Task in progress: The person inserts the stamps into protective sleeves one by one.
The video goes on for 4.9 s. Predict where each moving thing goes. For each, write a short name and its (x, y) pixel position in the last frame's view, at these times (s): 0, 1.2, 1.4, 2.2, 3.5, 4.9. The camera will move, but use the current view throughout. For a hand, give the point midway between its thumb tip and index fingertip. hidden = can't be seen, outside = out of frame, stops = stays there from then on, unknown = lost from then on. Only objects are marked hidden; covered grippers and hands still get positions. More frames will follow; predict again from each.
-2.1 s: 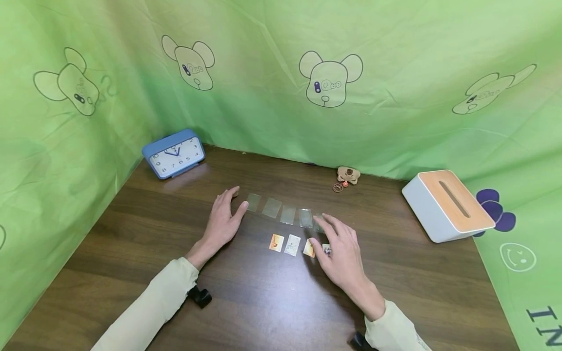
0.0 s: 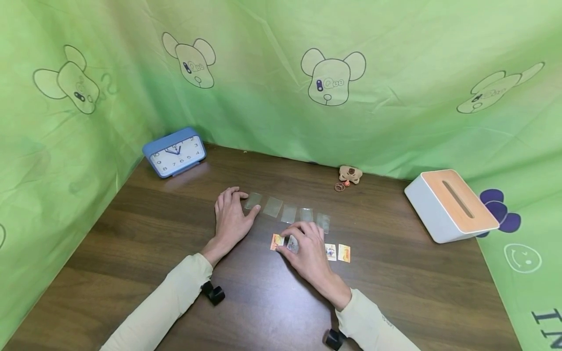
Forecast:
orange and yellow stamp: (277, 242) (274, 251) (274, 250) (278, 241) (288, 228) (291, 224)
clear plastic sleeve: (253, 201) (255, 200) (255, 200) (259, 200) (273, 220) (279, 227)
left hand: (256, 203) (255, 205) (255, 206) (255, 206) (270, 222) (275, 229)
right hand: (282, 245) (282, 249) (282, 249) (285, 240) (298, 230) (302, 227)

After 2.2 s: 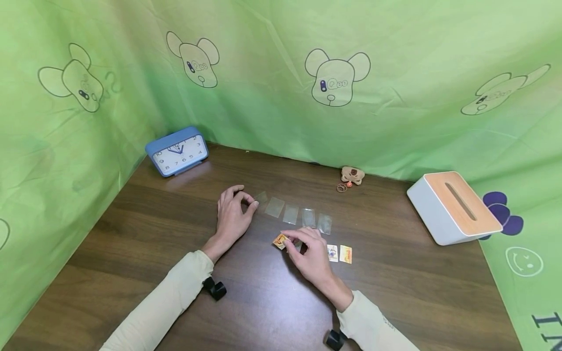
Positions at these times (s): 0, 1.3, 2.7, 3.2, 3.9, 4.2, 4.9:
orange and yellow stamp: (280, 241) (290, 228) (293, 224) (293, 224) (293, 226) stops
clear plastic sleeve: (261, 200) (275, 220) (281, 227) (282, 226) (281, 226) (282, 227) (285, 229)
left hand: (257, 206) (272, 222) (277, 229) (277, 229) (278, 228) (277, 229) (280, 233)
right hand: (286, 240) (300, 230) (305, 227) (305, 227) (304, 228) (304, 229) (298, 229)

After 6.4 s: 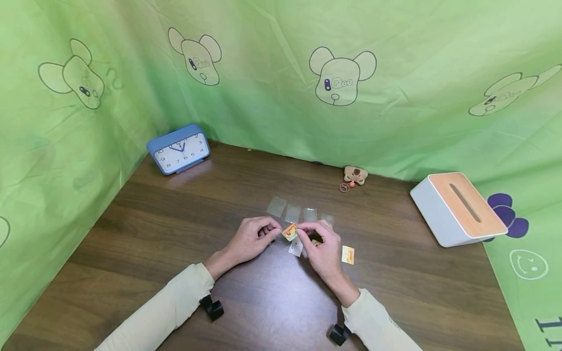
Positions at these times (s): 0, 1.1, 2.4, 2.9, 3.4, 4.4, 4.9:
orange and yellow stamp: (290, 232) (287, 235) (285, 236) (284, 237) (286, 236) (284, 228) (271, 211)
clear plastic sleeve: (289, 232) (287, 235) (285, 236) (284, 237) (286, 236) (284, 228) (271, 211)
left hand: (285, 234) (285, 235) (284, 234) (285, 235) (286, 235) (282, 229) (268, 212)

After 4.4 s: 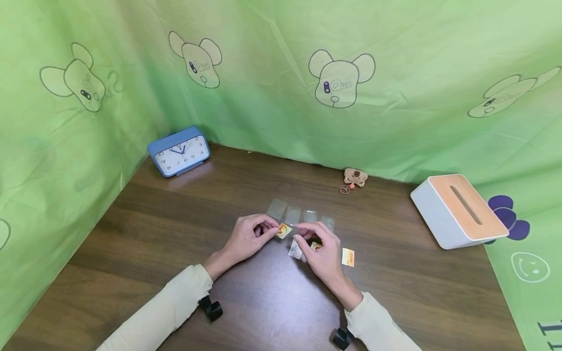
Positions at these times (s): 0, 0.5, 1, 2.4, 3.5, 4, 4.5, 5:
orange and yellow stamp: (284, 230) (271, 213) (256, 200) (255, 202) hidden hidden (254, 200) (254, 200)
clear plastic sleeve: (284, 230) (271, 213) (256, 200) (255, 202) hidden hidden (254, 200) (254, 200)
left hand: (282, 231) (268, 214) (253, 200) (254, 197) (282, 208) (281, 208) (279, 205) (278, 209)
right hand: (300, 233) (306, 238) (304, 247) (303, 251) (304, 245) (306, 244) stops

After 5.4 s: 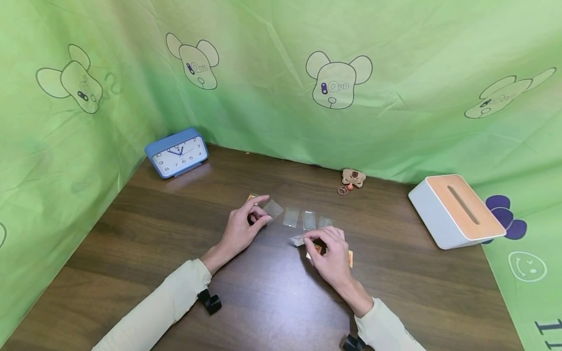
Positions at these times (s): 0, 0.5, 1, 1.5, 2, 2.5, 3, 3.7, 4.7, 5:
white stamp with gray drawing: (298, 240) (298, 236) (298, 229) (299, 227) (295, 227) (292, 229) (290, 232) (289, 229) (285, 232) (285, 232)
clear plastic sleeve: (273, 210) (275, 221) (278, 229) (280, 234) (281, 234) stops
left hand: (273, 210) (276, 223) (279, 229) (282, 233) (282, 234) (282, 234) (283, 236) stops
right hand: (309, 240) (309, 236) (311, 232) (311, 229) (307, 229) (305, 231) (301, 232) (302, 229) (298, 233) (297, 234)

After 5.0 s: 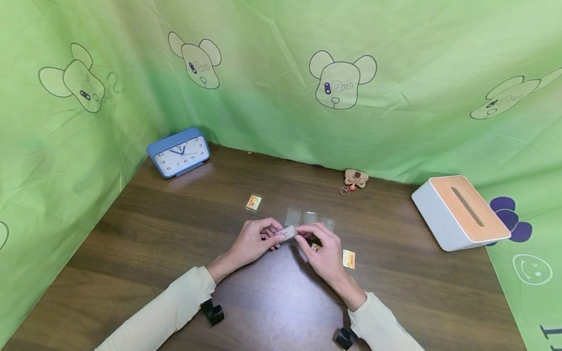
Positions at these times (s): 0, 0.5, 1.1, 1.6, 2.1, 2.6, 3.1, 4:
white stamp with gray drawing: (287, 233) (288, 235) (290, 237) (285, 229) (278, 221) (275, 217) (274, 211) (274, 209)
clear plastic sleeve: (287, 233) (288, 235) (290, 237) (285, 229) (278, 221) (275, 217) (274, 212) (274, 210)
left hand: (288, 238) (289, 240) (288, 238) (283, 231) (276, 223) (273, 217) (271, 213) (273, 209)
right hand: (299, 235) (301, 235) (301, 234) (306, 233) (320, 234) (326, 241) (326, 252) (323, 256)

